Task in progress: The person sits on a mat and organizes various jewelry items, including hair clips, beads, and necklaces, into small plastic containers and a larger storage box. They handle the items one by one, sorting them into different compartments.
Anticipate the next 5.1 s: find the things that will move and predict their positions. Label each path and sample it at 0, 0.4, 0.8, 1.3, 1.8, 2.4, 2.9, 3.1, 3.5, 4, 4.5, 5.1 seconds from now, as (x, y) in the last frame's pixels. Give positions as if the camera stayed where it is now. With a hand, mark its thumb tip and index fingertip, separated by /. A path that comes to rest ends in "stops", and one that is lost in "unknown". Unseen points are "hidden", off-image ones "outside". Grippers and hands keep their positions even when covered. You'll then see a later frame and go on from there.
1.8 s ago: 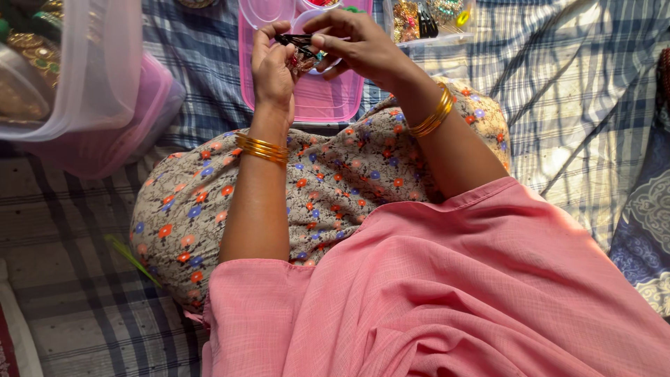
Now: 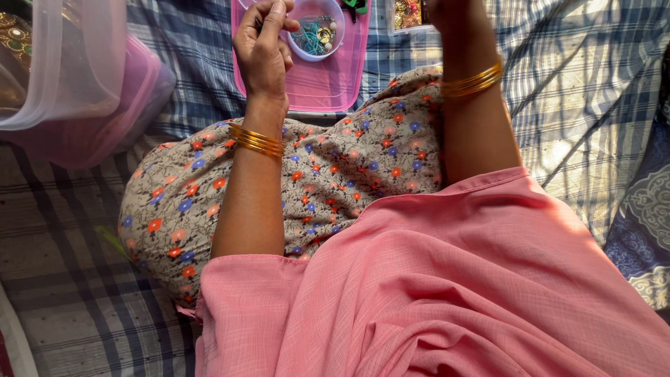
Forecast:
bunch of decorated hair clips: hidden hidden (264, 31) (270, 38) (265, 38) (256, 28) (255, 21) (256, 23) hidden hidden hidden hidden
black hair clip: hidden hidden (300, 21) hidden hidden (298, 1) (296, 0) (297, 4) (292, 5) hidden hidden outside
left hand: (277, 4)/(288, 7) (288, 10)/(291, 11) (293, 13)/(284, 10) (298, 21)/(287, 24) (291, 18)/(280, 21) outside outside outside/(279, 3) outside/(279, 0) (276, 3)/(277, 1) outside outside
right hand: outside/(344, 0) outside (308, 20)/(311, 25) (306, 26)/(321, 26) (301, 21)/(312, 23) (313, 1)/(309, 1) outside (315, 2)/(308, 2) (310, 11)/(306, 11) (301, 11)/(299, 9) outside outside

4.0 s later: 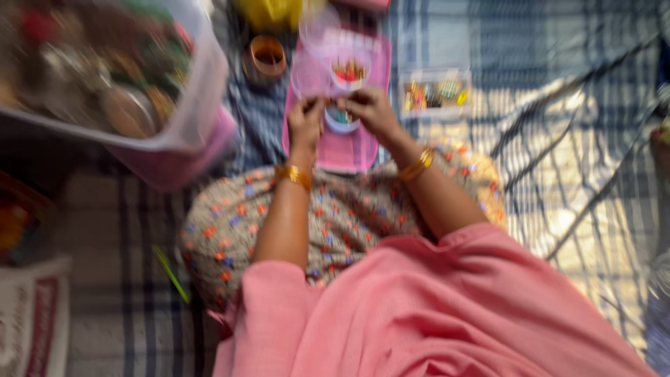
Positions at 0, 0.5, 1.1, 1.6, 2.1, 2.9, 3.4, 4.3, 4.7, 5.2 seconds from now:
bunch of decorated hair clips: hidden hidden hidden hidden hidden (317, 110) (353, 94) (322, 90) (340, 80) (327, 95)
black hair clip: hidden hidden (348, 36) (347, 65) (348, 65) hidden hidden hidden hidden hidden
left hand: (323, 98)/(324, 97) (316, 84)/(321, 80) (346, 42)/(342, 38) (342, 67)/(343, 52) (334, 77)/(337, 62) (307, 71)/(330, 78) (337, 47)/(367, 52) (309, 61)/(328, 67) (322, 48)/(346, 52) (314, 72)/(331, 79)
right hand: (341, 104)/(339, 103) (332, 85)/(332, 83) (356, 52)/(354, 49) (353, 73)/(351, 70) (350, 77)/(349, 73) (363, 90)/(362, 90) (305, 194)/(297, 185) (339, 144)/(332, 141) (300, 203)/(291, 200) (309, 194)/(305, 180)

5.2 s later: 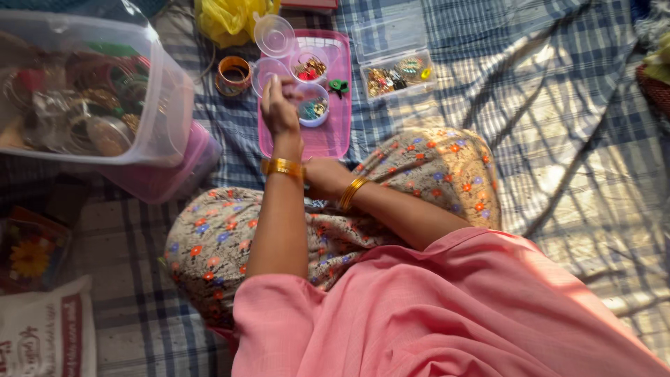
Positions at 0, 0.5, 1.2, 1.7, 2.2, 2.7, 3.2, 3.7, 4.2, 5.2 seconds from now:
turquoise bead necklace: (311, 109) (311, 109) (311, 109) (311, 109) (311, 109) (311, 109) (307, 79) (302, 47) (308, 53) (304, 59)
bunch of decorated hair clips: (290, 95) (285, 110) (295, 112) hidden hidden hidden (273, 100) hidden hidden (276, 87)
black hair clip: hidden (288, 100) (300, 80) (307, 73) (306, 80) (280, 69) (261, 89) hidden hidden hidden
left hand: (272, 75)/(291, 77) (267, 89)/(282, 83) (287, 83)/(294, 69) (288, 78)/(296, 72) (296, 81)/(303, 76) (256, 68)/(263, 69) (233, 71)/(257, 78) (262, 66)/(268, 72) (293, 68)/(293, 66) (308, 68)/(298, 59)
right hand: (302, 194)/(296, 181) (308, 80)/(308, 83) (314, 77)/(310, 73) (325, 59)/(323, 63) (317, 72)/(324, 69) (308, 91)/(315, 81) (316, 111)/(314, 99) (328, 34)/(324, 29) (334, 42)/(326, 36) (315, 64)/(319, 43)

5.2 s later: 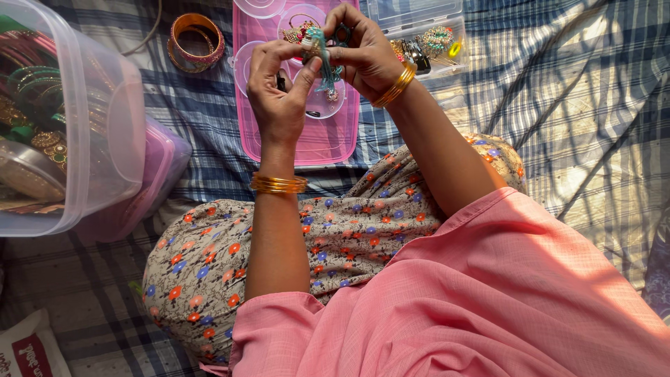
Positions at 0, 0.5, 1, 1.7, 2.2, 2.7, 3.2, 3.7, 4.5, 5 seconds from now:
turquoise bead necklace: (320, 54) (305, 54) (326, 60) (318, 58) (312, 25) (316, 20) (308, 26) (291, 32) stops
bunch of decorated hair clips: (281, 82) (275, 83) (292, 122) (298, 125) (287, 101) hidden hidden hidden hidden hidden
left hand: (319, 60)/(307, 49) (307, 63)/(296, 51) (303, 67)/(304, 48) (311, 66)/(313, 52) (269, 46)/(256, 12) (267, 57)/(241, 28) (239, 54)/(222, 29) (216, 54)/(194, 25) (215, 59)/(191, 26) (214, 59)/(193, 28)
right hand: (324, 54)/(330, 28) (320, 57)/(307, 19) (341, 31)/(334, 16) (337, 43)/(335, 43) outside/(385, 21) outside/(419, 1) outside/(397, 0) (390, 4)/(386, 5) (379, 6)/(372, 3) (382, 5)/(380, 5)

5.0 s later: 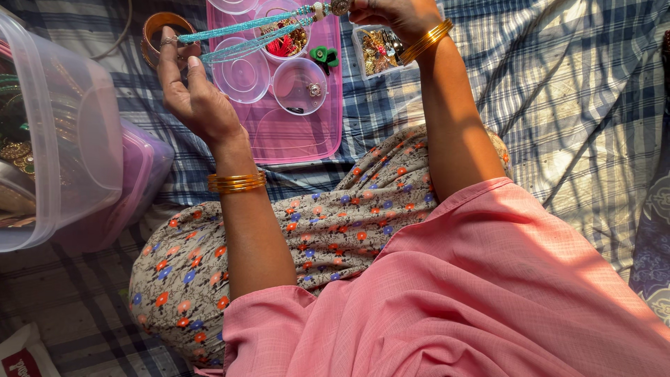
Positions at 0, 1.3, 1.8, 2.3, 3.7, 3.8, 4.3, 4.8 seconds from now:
turquoise bead necklace: (267, 31) (274, 43) (279, 37) (283, 37) (276, 40) stops
left hand: (192, 62)/(168, 31) (212, 56)/(185, 19) (253, 61)/(227, 20) (274, 69)/(252, 25) (238, 48)/(238, 43) (240, 46)/(234, 37) (244, 42)/(243, 36) (260, 48)/(262, 43)

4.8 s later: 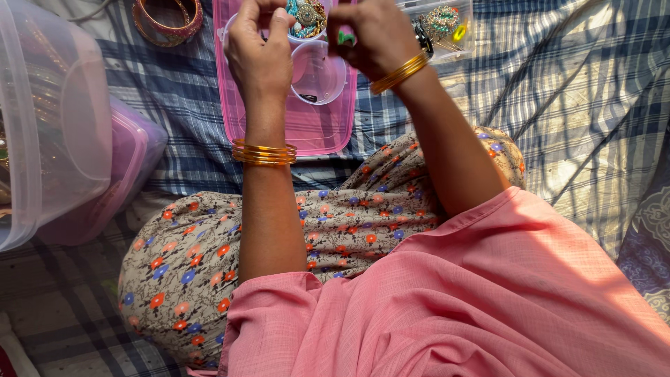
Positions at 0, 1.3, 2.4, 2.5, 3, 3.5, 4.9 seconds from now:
bunch of decorated hair clips: hidden hidden hidden hidden (285, 44) (307, 45) (403, 32)
left hand: (281, 13)/(282, 8) (301, 30)/(298, 19) (311, 25)/(302, 14) (311, 28)/(302, 15) (271, 5)/outside outside (284, 1)/outside
right hand: (333, 50)/(339, 41) outside (365, 23)/(364, 18) (341, 14)/(343, 4) (343, 10)/(331, 5) (305, 46)/(311, 21) (426, 21)/(423, 15)

